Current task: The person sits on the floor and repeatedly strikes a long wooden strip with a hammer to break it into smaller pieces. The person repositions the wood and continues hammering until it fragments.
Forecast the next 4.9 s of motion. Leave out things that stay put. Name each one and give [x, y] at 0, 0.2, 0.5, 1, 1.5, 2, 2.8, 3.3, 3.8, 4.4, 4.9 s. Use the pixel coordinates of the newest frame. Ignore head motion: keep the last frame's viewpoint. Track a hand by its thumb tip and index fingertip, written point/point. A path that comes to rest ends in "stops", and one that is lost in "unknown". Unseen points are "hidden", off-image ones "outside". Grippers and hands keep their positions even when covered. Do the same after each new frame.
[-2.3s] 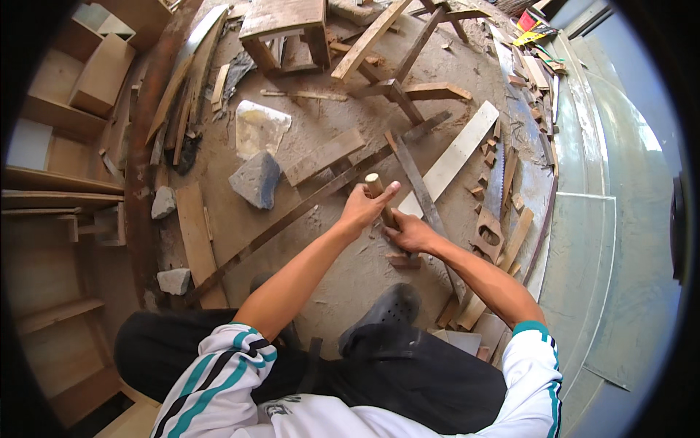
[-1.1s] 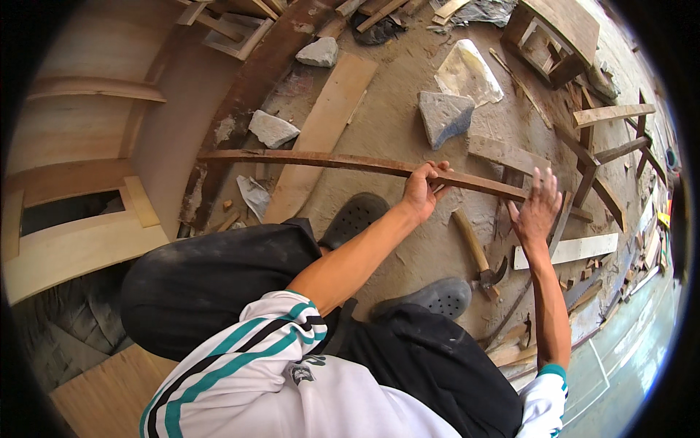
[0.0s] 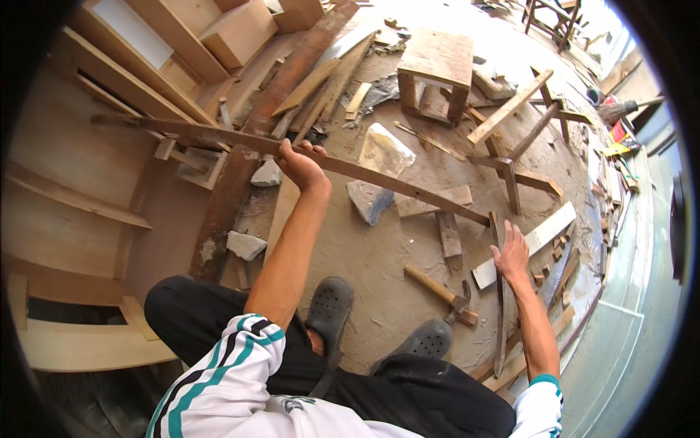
claw hammer with wooden handle: [442, 292] [442, 292] [442, 292] [442, 292] [442, 292] [442, 292] [442, 292] [442, 294] [464, 300] [498, 286] [515, 284]
long dark brown wooden strip: [306, 157] [278, 135] [270, 70] [361, 74] [342, 199] [353, 217] [379, 231] [377, 232] [389, 238] [380, 256] [387, 258]
grey-brown wooden slat: [502, 293] [498, 293] [496, 294] [501, 291] [521, 260] stops
left hand: [282, 140]/[289, 141] [245, 95]/[253, 104] [274, 20]/[270, 31] [376, 90]/[364, 88] [332, 217]/[316, 212] [328, 230]/[314, 220] [402, 240]/[385, 228] [412, 244]/[388, 241] [415, 241]/[388, 242] [404, 256]/[382, 258] [414, 262]/[390, 263]
right hand: [495, 248]/[510, 221] [491, 252]/[504, 231] [483, 251]/[495, 231] [486, 234]/[499, 222] [520, 195]/[513, 190] [507, 207]/[495, 205] [436, 282]/[449, 278] [442, 299]/[443, 293] [459, 301]/[457, 303] [492, 288]/[492, 287] [502, 289]/[509, 279]

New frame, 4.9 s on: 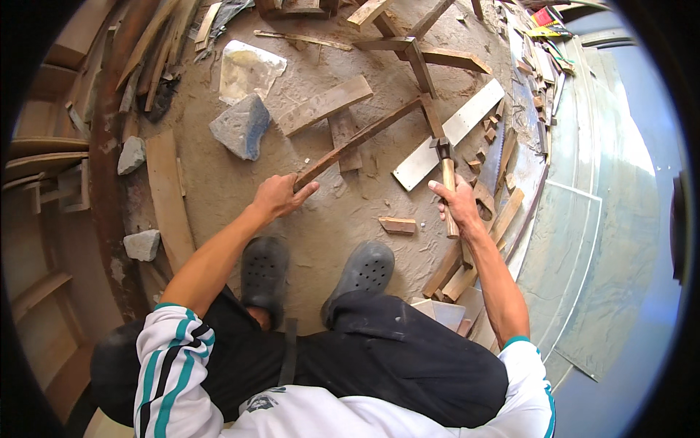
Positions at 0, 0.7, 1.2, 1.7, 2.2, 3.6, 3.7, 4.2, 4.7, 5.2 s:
claw hammer with wooden handle: [448, 181] [418, 138] [402, 144] [396, 129] [402, 128] [434, 166] [430, 164] [421, 135] [397, 141] [400, 138]
long dark brown wooden strip: [282, 194] [299, 191] [300, 195] [301, 196] [301, 195] [296, 181] [296, 181] [297, 186] stops
left hand: [317, 185]/[291, 194] [317, 188]/[308, 188] [319, 190]/[310, 189] [319, 189]/[311, 187] [321, 189]/[312, 189] [324, 169]/[310, 164] [323, 168]/[309, 167] [327, 173]/[308, 171] stops
right hand: [435, 188]/[439, 174] [401, 140]/[405, 159] [390, 145]/[400, 157] [383, 129]/[391, 147] [385, 132]/[393, 149] [416, 163]/[423, 177] [411, 163]/[419, 175] [410, 122]/[411, 131] [384, 136]/[388, 143] [386, 134]/[391, 141]

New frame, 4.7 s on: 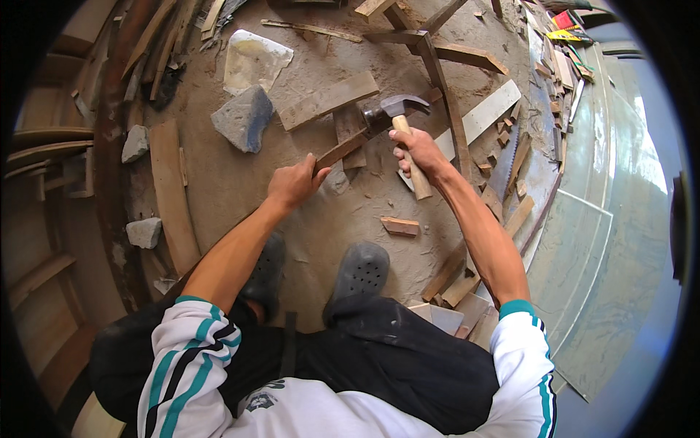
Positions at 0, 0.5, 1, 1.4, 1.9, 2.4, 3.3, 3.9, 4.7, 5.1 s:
claw hammer with wooden handle: [405, 139] [408, 135] [422, 144] [409, 150] [403, 147] [412, 141] [405, 174] [420, 159] [423, 159] [410, 173]
right hand: [391, 133]/[396, 140] [394, 131]/[399, 138] [405, 150]/[414, 150] [395, 156]/[411, 140] [391, 156]/[403, 141] [396, 152]/[409, 138] [403, 181]/[405, 163] [407, 169]/[413, 145] [404, 168]/[413, 153] [406, 175]/[413, 159]

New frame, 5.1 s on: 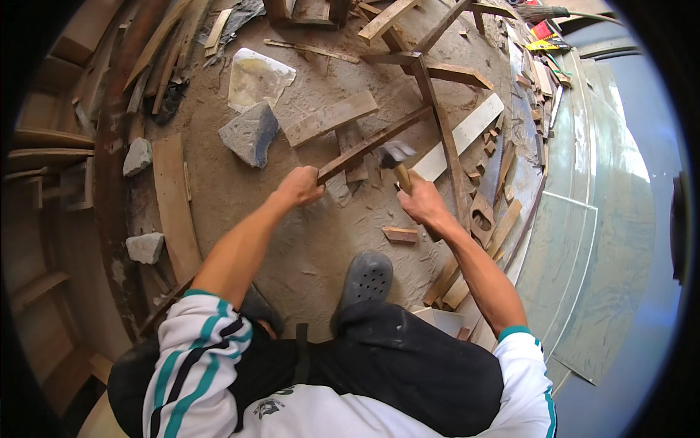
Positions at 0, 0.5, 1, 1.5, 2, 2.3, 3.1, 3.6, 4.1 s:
claw hammer with wooden handle: [406, 182] [426, 185] [432, 180] [415, 215] [416, 183] [432, 149] [424, 179] [412, 220] [427, 127]
long dark brown wooden strip: [300, 188] [306, 207] stops
left hand: [319, 184]/[312, 185] [338, 200]/[318, 204] [345, 197]/[326, 193] [327, 205]/[321, 201] stops
right hand: [403, 184]/[408, 169] [419, 192]/[424, 183] [420, 187]/[430, 172] [407, 218]/[414, 202] [413, 183]/[418, 165] [415, 166]/[421, 159] [424, 175]/[424, 163] [415, 227]/[415, 218] [414, 147]/[422, 140]

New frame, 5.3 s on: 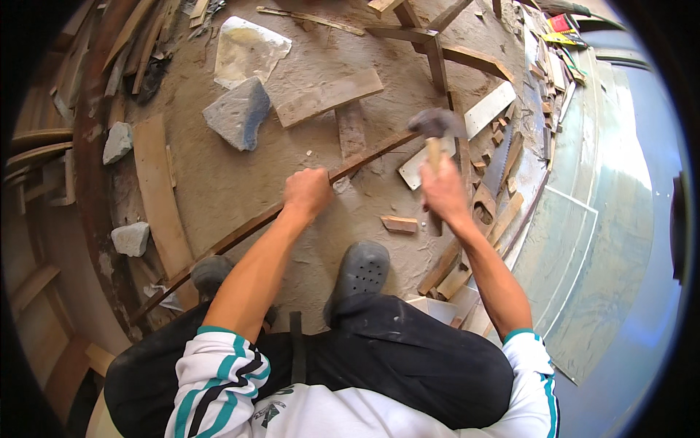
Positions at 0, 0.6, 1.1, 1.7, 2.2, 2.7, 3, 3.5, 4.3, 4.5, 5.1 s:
claw hammer with wooden handle: [434, 157] [411, 178] [445, 171] [420, 166] [403, 155] [409, 151] [420, 144] [411, 143] [422, 161] [423, 161] [418, 165]
short pale wooden plank: [329, 96] [329, 96] [329, 96] [329, 96] [329, 96] [329, 96] [329, 96] [329, 96] [349, 106] [327, 75] [318, 75]
left hand: [325, 189]/[318, 185] [318, 184]/[314, 184] [339, 179]/[322, 168] [340, 167]/[320, 185] [329, 187]/[303, 187] [318, 190]/[303, 187] [319, 191]/[304, 188] [318, 191]/[305, 187] [339, 117]/[336, 87] [326, 87]/[318, 63] [336, 170]/[307, 169]
right hand: [422, 164]/[428, 165] [404, 187]/[408, 188] [431, 177]/[432, 181] [408, 169]/[411, 173] [391, 159]/[395, 160] [395, 157]/[402, 153] [400, 153]/[404, 148] [396, 155]/[399, 156] [411, 168]/[412, 172] stops

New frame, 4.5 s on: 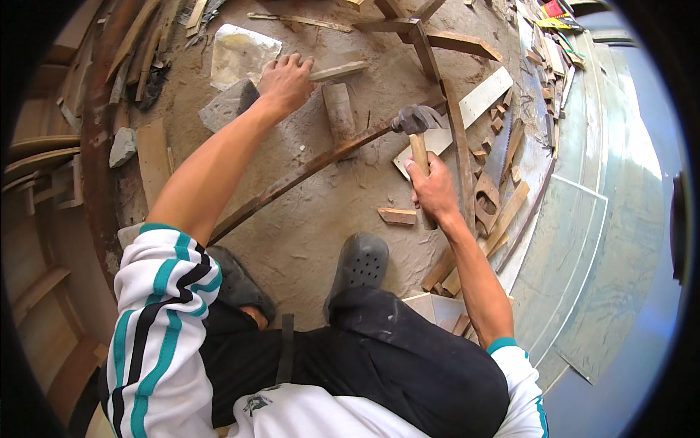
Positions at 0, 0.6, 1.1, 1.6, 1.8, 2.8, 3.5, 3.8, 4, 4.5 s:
claw hammer with wooden handle: [419, 151] [415, 155] [412, 156] [418, 164] [416, 164] [410, 160] [368, 138] [382, 114] [374, 124] [398, 127]
long dark brown wooden strip: [295, 176] [292, 180] [291, 186] [299, 193] [298, 192] [277, 179] [277, 185] stops
left hand: [320, 84]/[312, 61] [333, 164]/[306, 166] [338, 175]/[309, 176] [343, 185]/[317, 183] [340, 183]/[318, 179] [317, 166]/[295, 170] [314, 174]/[291, 175] [310, 175]/[289, 175] stops
right hand: [408, 161]/[410, 166] [404, 163]/[407, 168] [402, 163]/[405, 167] [407, 171]/[411, 174] [406, 172]/[409, 175] [399, 169]/[403, 172] [357, 141]/[371, 140] [361, 123]/[372, 125] [362, 125]/[374, 140] [386, 124]/[392, 144]

